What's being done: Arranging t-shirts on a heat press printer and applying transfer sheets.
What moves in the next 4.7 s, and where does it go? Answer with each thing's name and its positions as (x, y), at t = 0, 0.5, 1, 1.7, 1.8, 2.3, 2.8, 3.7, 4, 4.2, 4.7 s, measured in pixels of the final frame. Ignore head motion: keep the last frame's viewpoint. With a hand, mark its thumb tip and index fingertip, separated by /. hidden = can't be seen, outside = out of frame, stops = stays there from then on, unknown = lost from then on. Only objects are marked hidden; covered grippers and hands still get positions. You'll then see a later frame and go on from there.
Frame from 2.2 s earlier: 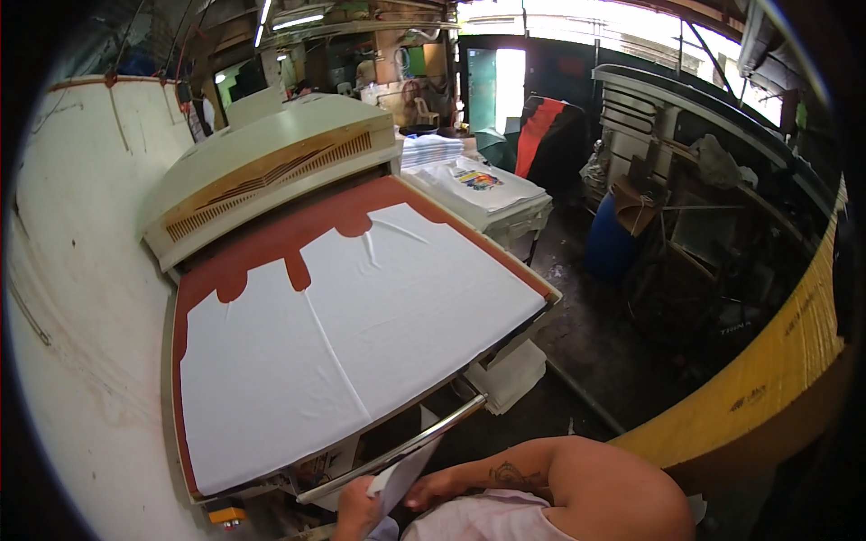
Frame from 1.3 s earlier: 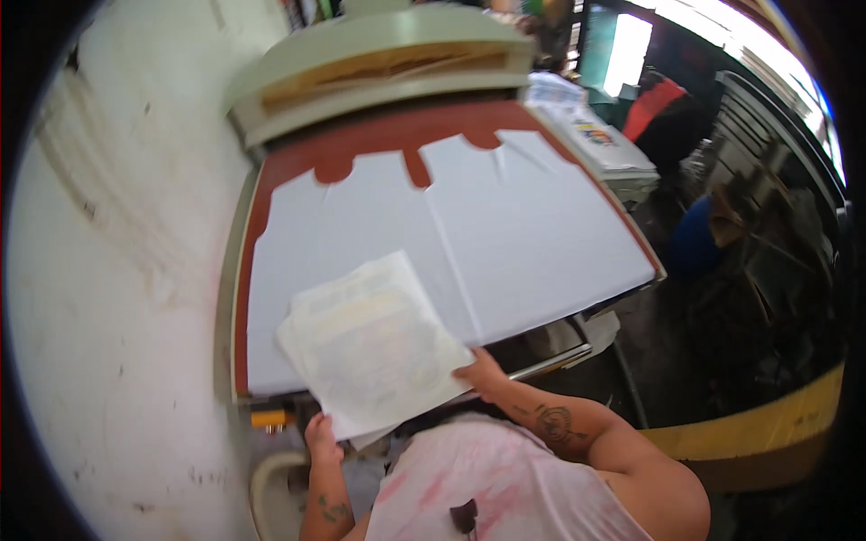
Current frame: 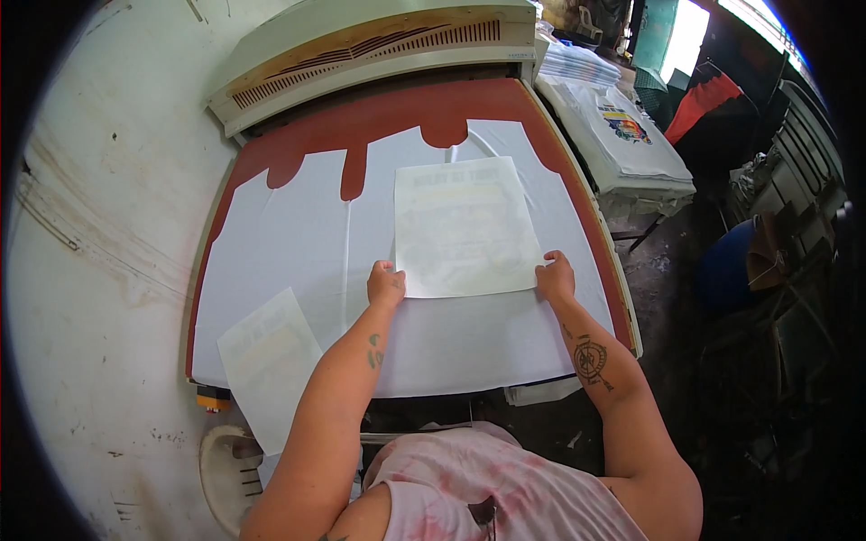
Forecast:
white transfer sheet: (271, 362) (271, 362) (274, 368) (270, 256) (270, 255) (265, 261) (267, 256) (267, 256) (267, 256) (267, 256) (269, 242)
red sliding heat press tray with metal handle: (399, 237) (399, 237) (399, 237) (399, 237) (399, 237) (399, 237) (399, 237) (399, 237) (382, 237) (387, 236) (389, 222)
left hand: (401, 273)/(389, 266) (327, 333)/(312, 325) (257, 423)/(258, 419) (247, 281)/(231, 271) (270, 280)/(255, 264) (264, 299)/(251, 285) (214, 413)/(226, 417) (220, 405)/(230, 405) stops
right hand: (541, 269)/(548, 258) (505, 300)/(512, 288) (342, 417)/(342, 411) (306, 344)/(315, 323) (317, 402)/(326, 393) (363, 421)/(371, 422) (351, 426)/(361, 426) (353, 428)/(367, 428) (353, 431)/(368, 429) (354, 430)/(370, 429) (352, 409)/(369, 407)

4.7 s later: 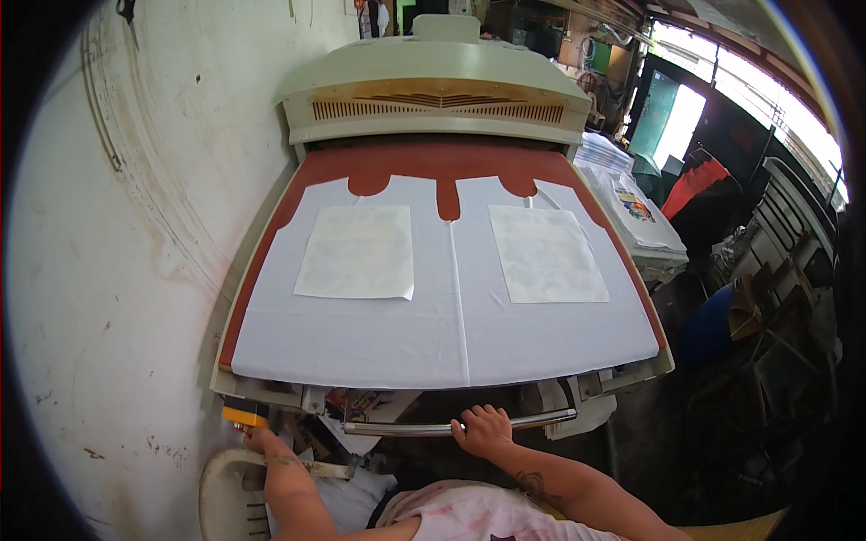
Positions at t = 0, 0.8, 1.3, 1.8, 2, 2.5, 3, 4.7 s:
white transfer sheet: (547, 253) (527, 201) (508, 167) (502, 150) hidden hidden hidden hidden
white transfer sheet: (357, 252) (367, 198) (373, 166) (383, 149) hidden hidden hidden hidden
red sliding heat press tray with metal handle: (451, 264) (444, 218) (437, 187) (435, 165) (433, 156) (424, 150) (421, 144) (515, 142)
left hand: (244, 426)/(249, 429) (234, 425)/(248, 433) (241, 451)/(253, 461) (245, 422)/(253, 436) (254, 419)/(261, 434) (280, 431)/(286, 446) (284, 434)/(289, 449) (641, 323)/(635, 312)
right hand: (457, 422)/(470, 421) (440, 335)/(460, 327) (435, 263)/(452, 254) (435, 199)/(446, 193) (435, 182)/(445, 174) (437, 160)/(445, 154) (437, 152)/(441, 144) (638, 507)/(635, 510)

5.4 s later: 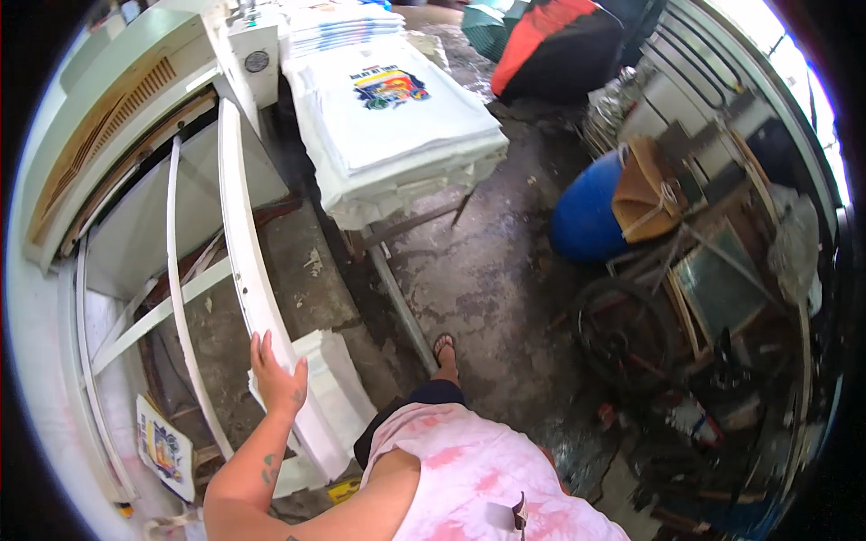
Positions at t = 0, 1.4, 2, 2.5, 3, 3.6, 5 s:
left hand: (299, 365)/(265, 335) (354, 163)/(352, 172) (355, 155)/(361, 165) (358, 155)/(363, 162) (356, 151)/(359, 155) (351, 147)/(361, 154) (358, 143)/(363, 147)
right hand: (528, 445)/(526, 450) (381, 147)/(385, 149) (365, 155)/(374, 152) (374, 143)/(380, 146) (365, 148)/(376, 150) (361, 150)/(373, 149) (367, 132)/(375, 133)

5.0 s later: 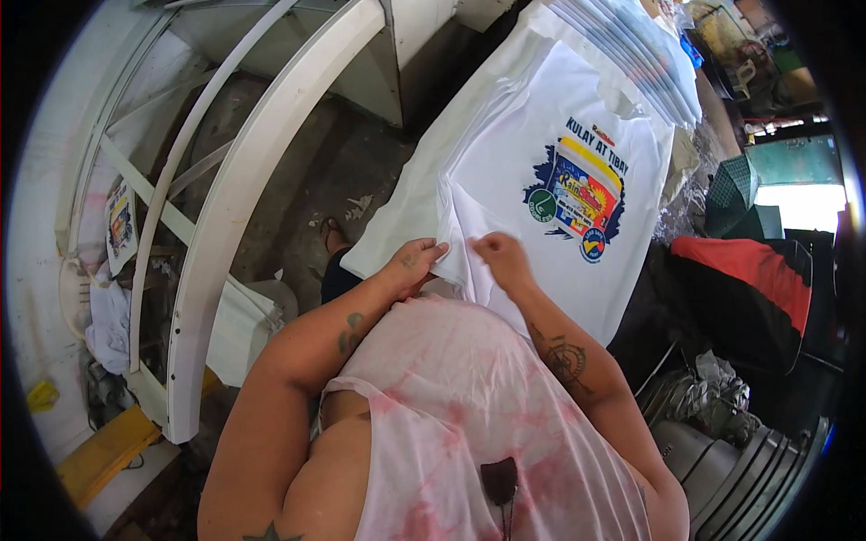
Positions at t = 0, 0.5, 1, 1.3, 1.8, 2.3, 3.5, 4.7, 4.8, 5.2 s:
right hand: (477, 243)/(486, 250) (489, 241)/(494, 245) (461, 251)/(463, 260) (466, 254)/(466, 261) (459, 263)/(463, 268) (482, 257)/(479, 260) (455, 257)/(463, 270) (452, 254)/(465, 268) stops

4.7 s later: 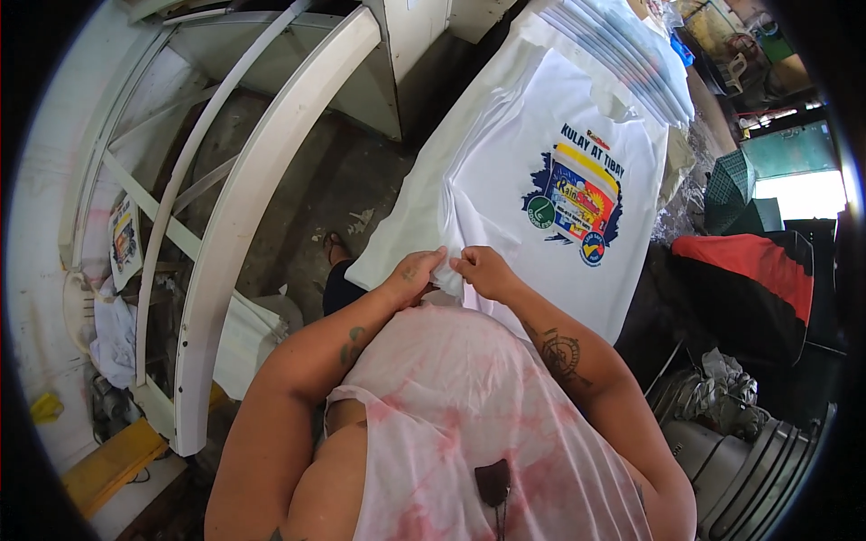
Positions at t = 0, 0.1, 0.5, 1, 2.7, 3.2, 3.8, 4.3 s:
right hand: (453, 263)/(467, 275) (455, 264)/(465, 276) (457, 261)/(469, 271) (471, 263)/(464, 271) (461, 267)/(461, 275) (451, 264)/(458, 279) (488, 252)/(493, 259) (461, 261)/(466, 272)

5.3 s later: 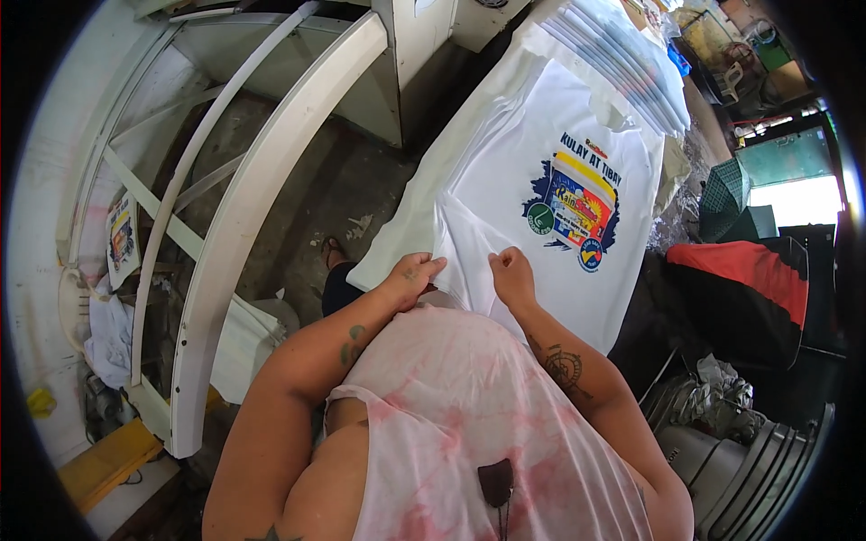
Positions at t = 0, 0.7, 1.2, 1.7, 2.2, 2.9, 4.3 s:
left hand: (444, 259)/(445, 267) (446, 262)/(447, 267) (447, 254)/(452, 264) (450, 256)/(450, 266) (450, 257)/(449, 268) (450, 255)/(447, 265) (408, 270)/(402, 265)
right hand: (487, 253)/(493, 264) (481, 258)/(483, 267) (457, 265)/(460, 280) (489, 256)/(488, 260) (459, 265)/(465, 280) (453, 264)/(457, 277) (496, 251)/(492, 258)

